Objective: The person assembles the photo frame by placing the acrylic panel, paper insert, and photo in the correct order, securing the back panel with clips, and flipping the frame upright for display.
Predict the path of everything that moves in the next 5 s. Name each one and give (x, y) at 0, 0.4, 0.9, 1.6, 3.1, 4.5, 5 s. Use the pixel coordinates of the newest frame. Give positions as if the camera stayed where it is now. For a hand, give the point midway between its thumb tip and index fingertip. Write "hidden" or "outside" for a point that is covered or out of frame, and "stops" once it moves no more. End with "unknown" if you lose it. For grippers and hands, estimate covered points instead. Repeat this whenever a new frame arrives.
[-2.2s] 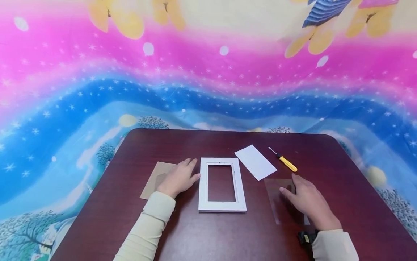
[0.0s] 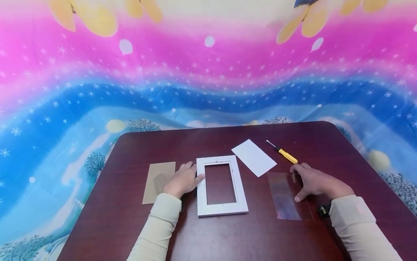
clear acrylic panel: (290, 195) (288, 196) (287, 195) (282, 194) (271, 167) (237, 174) (236, 175)
right hand: (295, 187) (295, 186) (293, 184) (287, 175) (281, 154) (246, 157) (246, 160)

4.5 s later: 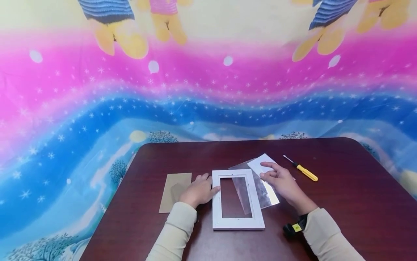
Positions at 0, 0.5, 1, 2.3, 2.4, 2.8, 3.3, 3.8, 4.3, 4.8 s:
clear acrylic panel: (253, 186) (251, 187) (250, 188) (242, 192) (241, 192) (237, 194) stops
right hand: (262, 170) (262, 172) (260, 174) (254, 178) (253, 178) (251, 180) (248, 181) stops

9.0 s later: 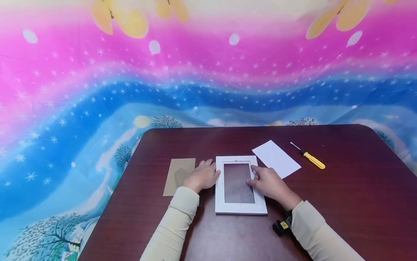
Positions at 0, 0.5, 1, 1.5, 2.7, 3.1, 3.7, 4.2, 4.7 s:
right hand: (251, 174) (251, 174) (251, 175) (254, 174) (280, 164) (280, 163) (283, 163) (283, 166) (283, 169)

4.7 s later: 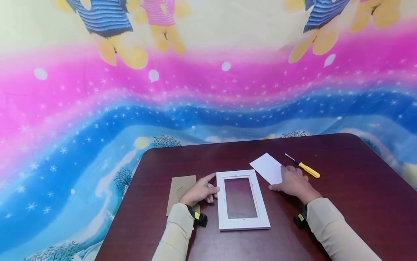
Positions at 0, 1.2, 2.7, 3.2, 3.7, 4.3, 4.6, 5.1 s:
white photo paper: (272, 171) (272, 175) (273, 176) (275, 176) stops
right hand: (279, 179) (285, 185) (284, 179) (288, 171) (288, 172) (290, 176) stops

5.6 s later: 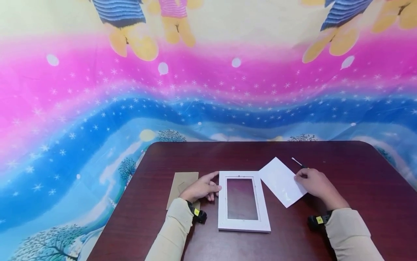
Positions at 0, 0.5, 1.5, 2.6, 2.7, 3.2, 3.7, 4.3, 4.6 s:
white photo paper: (282, 181) (285, 183) (290, 184) (287, 181) (287, 181) (286, 176) (285, 172) (287, 167) (283, 167)
right hand: (299, 179) (300, 181) (308, 193) (304, 186) (304, 185) (304, 182) (303, 177) (305, 172) (302, 173)

